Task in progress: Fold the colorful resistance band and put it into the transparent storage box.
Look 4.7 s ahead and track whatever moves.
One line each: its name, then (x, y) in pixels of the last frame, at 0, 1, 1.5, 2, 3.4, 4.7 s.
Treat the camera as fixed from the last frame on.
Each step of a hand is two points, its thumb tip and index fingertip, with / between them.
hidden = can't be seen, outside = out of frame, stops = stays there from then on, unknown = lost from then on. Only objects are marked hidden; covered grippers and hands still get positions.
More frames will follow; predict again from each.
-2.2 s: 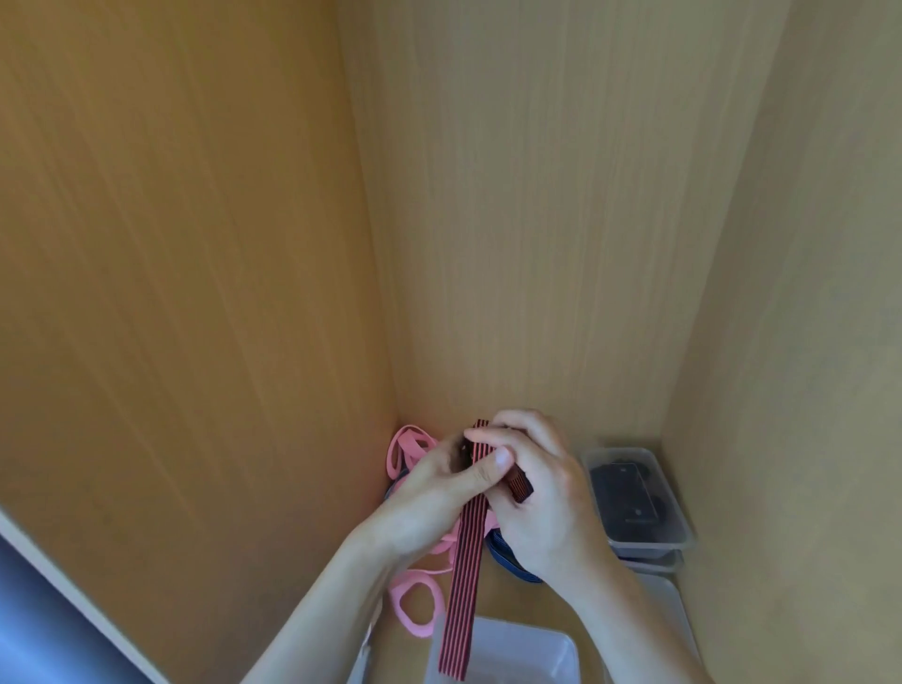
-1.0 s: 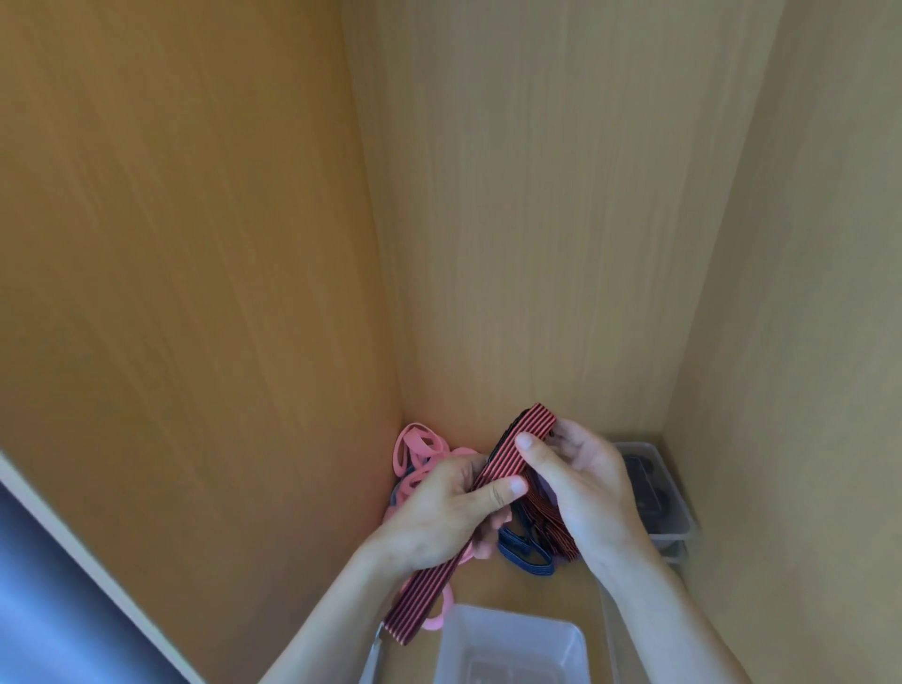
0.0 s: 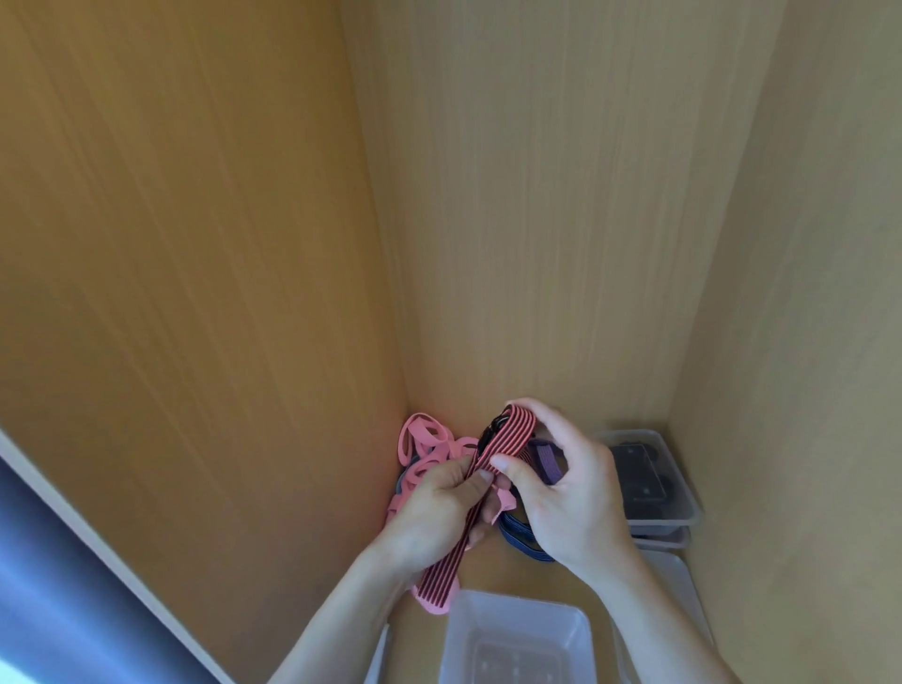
red and black striped band: (482, 477) (499, 478) (507, 489) (513, 498) (498, 633) (502, 630)
left hand: (487, 469)/(502, 492) (542, 477)/(534, 441) unknown
right hand: (497, 455)/(506, 406) (514, 466)/(493, 439) unknown

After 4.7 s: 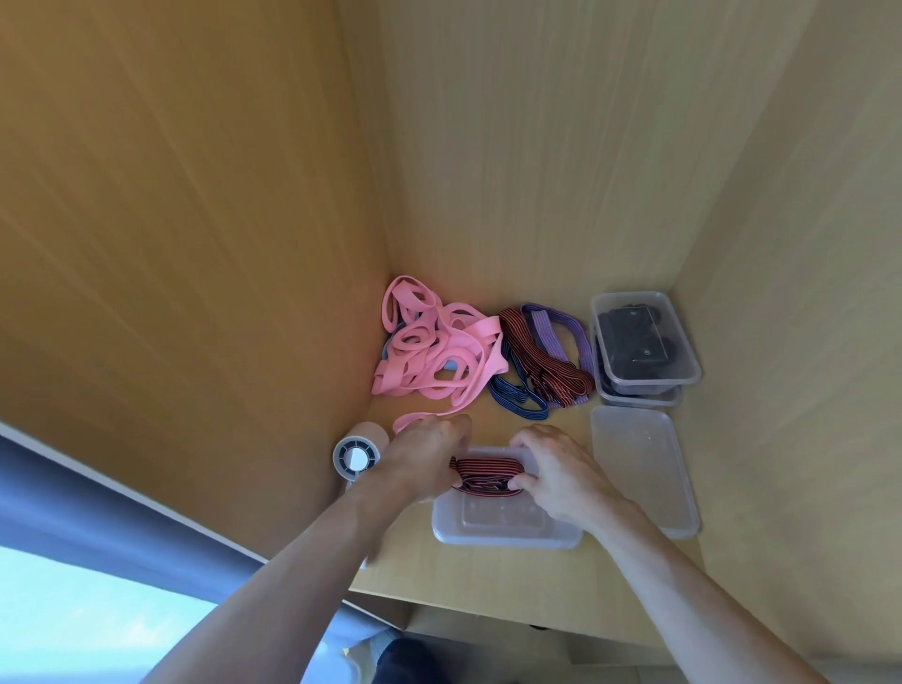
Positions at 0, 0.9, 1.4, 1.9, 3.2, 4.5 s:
red and black striped band: (544, 361) (544, 361) (515, 329) (521, 318) (567, 226) (707, 253)
left hand: (453, 477)/(459, 449) (460, 469)/(461, 437) (436, 447)/(446, 434) (440, 420)/(456, 408) (511, 371)/(523, 363) (561, 203)/(577, 160)
right hand: (505, 477)/(509, 444) (545, 389)/(549, 378) (534, 381)/(542, 358) (551, 329)/(541, 337) (600, 171)/(590, 150) (652, 175)/(601, 224)

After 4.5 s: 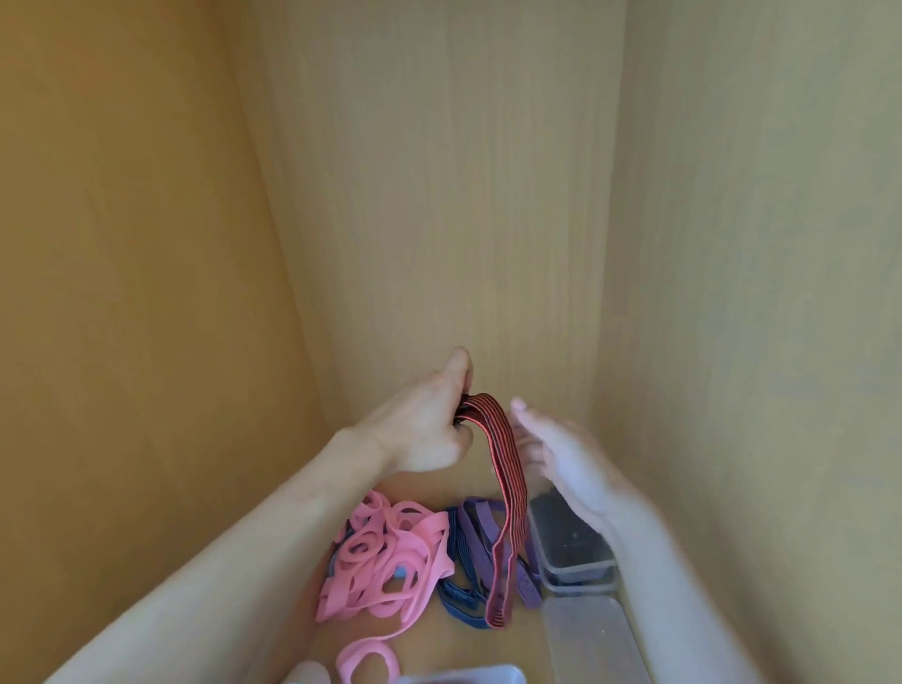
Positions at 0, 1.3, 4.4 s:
red and black striped band: (510, 479) (481, 470) hidden
left hand: (455, 423)/(459, 395) (475, 390)/(472, 387) unknown
right hand: (507, 403)/(488, 435) (466, 372)/(461, 357) unknown

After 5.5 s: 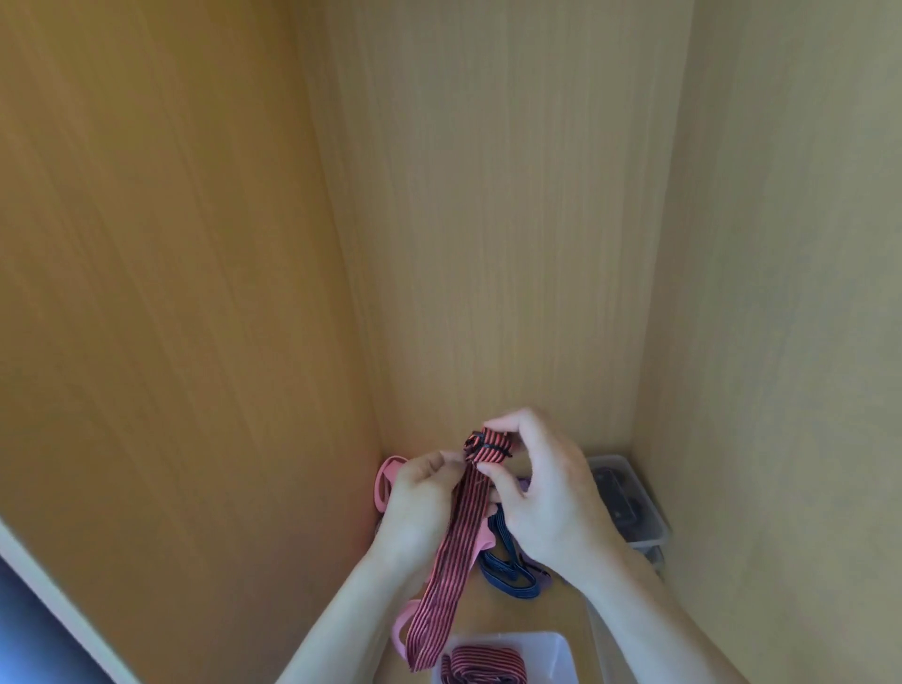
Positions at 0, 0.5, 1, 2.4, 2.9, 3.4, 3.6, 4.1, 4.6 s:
red and black striped band: (464, 522) (490, 534) (482, 543) hidden hidden (476, 533) (468, 537) (473, 548) (475, 578)
right hand: (482, 459)/(487, 431) (501, 491)/(480, 470) (489, 463)/(481, 448) unknown

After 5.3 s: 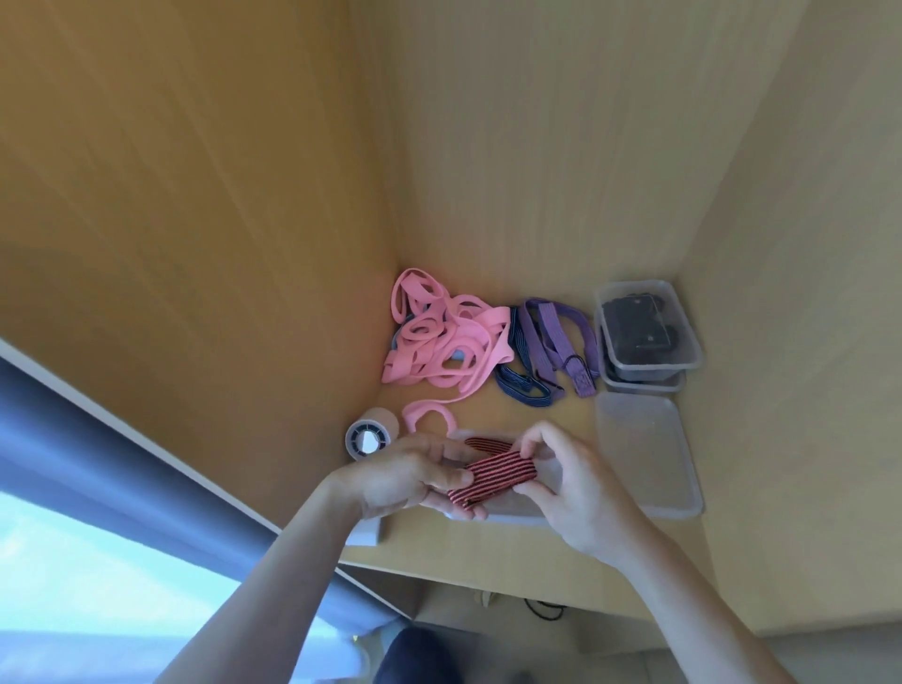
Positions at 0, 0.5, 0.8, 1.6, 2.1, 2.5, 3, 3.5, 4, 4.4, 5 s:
blue and black striped band: (519, 369) (519, 369) (519, 369) (519, 369) (519, 369) (519, 369) (519, 369) (497, 332) (514, 303) (552, 239) (564, 64)
left hand: (474, 482)/(498, 467) (465, 476)/(464, 466) (475, 476)/(469, 464) (472, 496)/(466, 468) (476, 481)/(474, 453) (466, 493)/(470, 460) (482, 482)/(473, 455) (462, 446)/(446, 434) (435, 408)/(445, 409) (464, 371)/(478, 369) (495, 275)/(467, 246)
right hand: (519, 484)/(524, 462) (501, 503)/(503, 473) (507, 501)/(502, 472) (503, 488)/(506, 469) (494, 498)/(503, 466) (490, 488)/(498, 455) (485, 449)/(501, 438) (504, 393)/(521, 366) (533, 348)/(532, 336) (562, 259)/(570, 242) (592, 108)/(585, 83)

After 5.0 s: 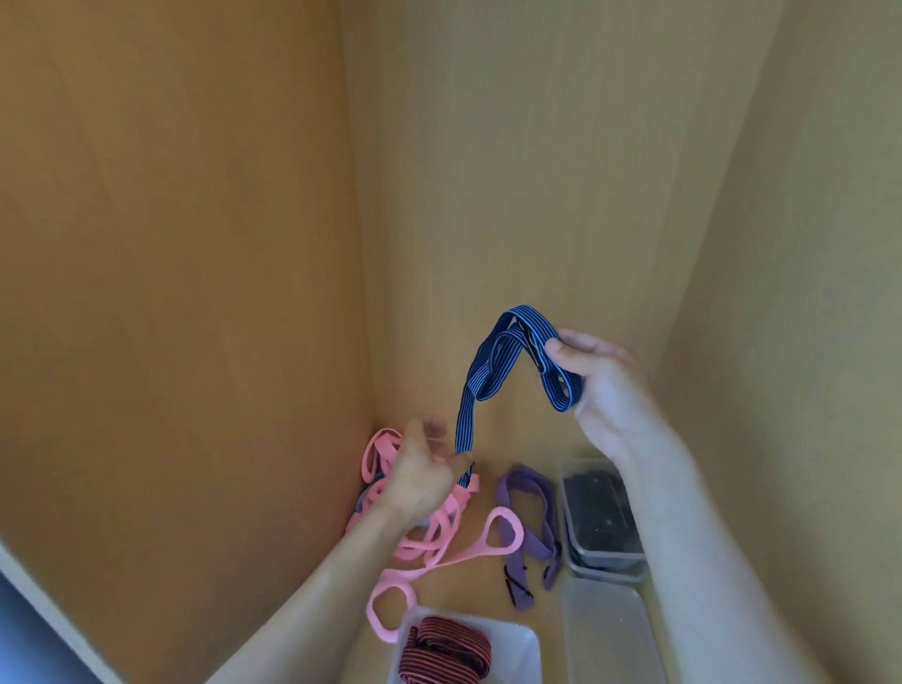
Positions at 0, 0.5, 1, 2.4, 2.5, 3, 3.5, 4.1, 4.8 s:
blue and black striped band: (514, 346) (512, 334) (520, 335) (518, 328) (514, 315) (528, 333) (572, 320) (554, 365) (537, 330)
left hand: (468, 454)/(445, 425) (451, 417)/(460, 436) (430, 351)/(449, 358) (420, 474)/(445, 455) (431, 465)/(452, 446) (453, 387)/(473, 364) (581, 216)/(576, 189) (586, 207)/(572, 187) (553, 202)/(533, 182)
right hand: (542, 346)/(535, 334) (558, 333)/(540, 333) (550, 355)/(542, 362) (622, 256)/(580, 246) (624, 226)/(606, 220) (581, 152)/(569, 155) (590, 134)/(579, 156) (568, 124)/(570, 155) (535, 190)/(536, 176)

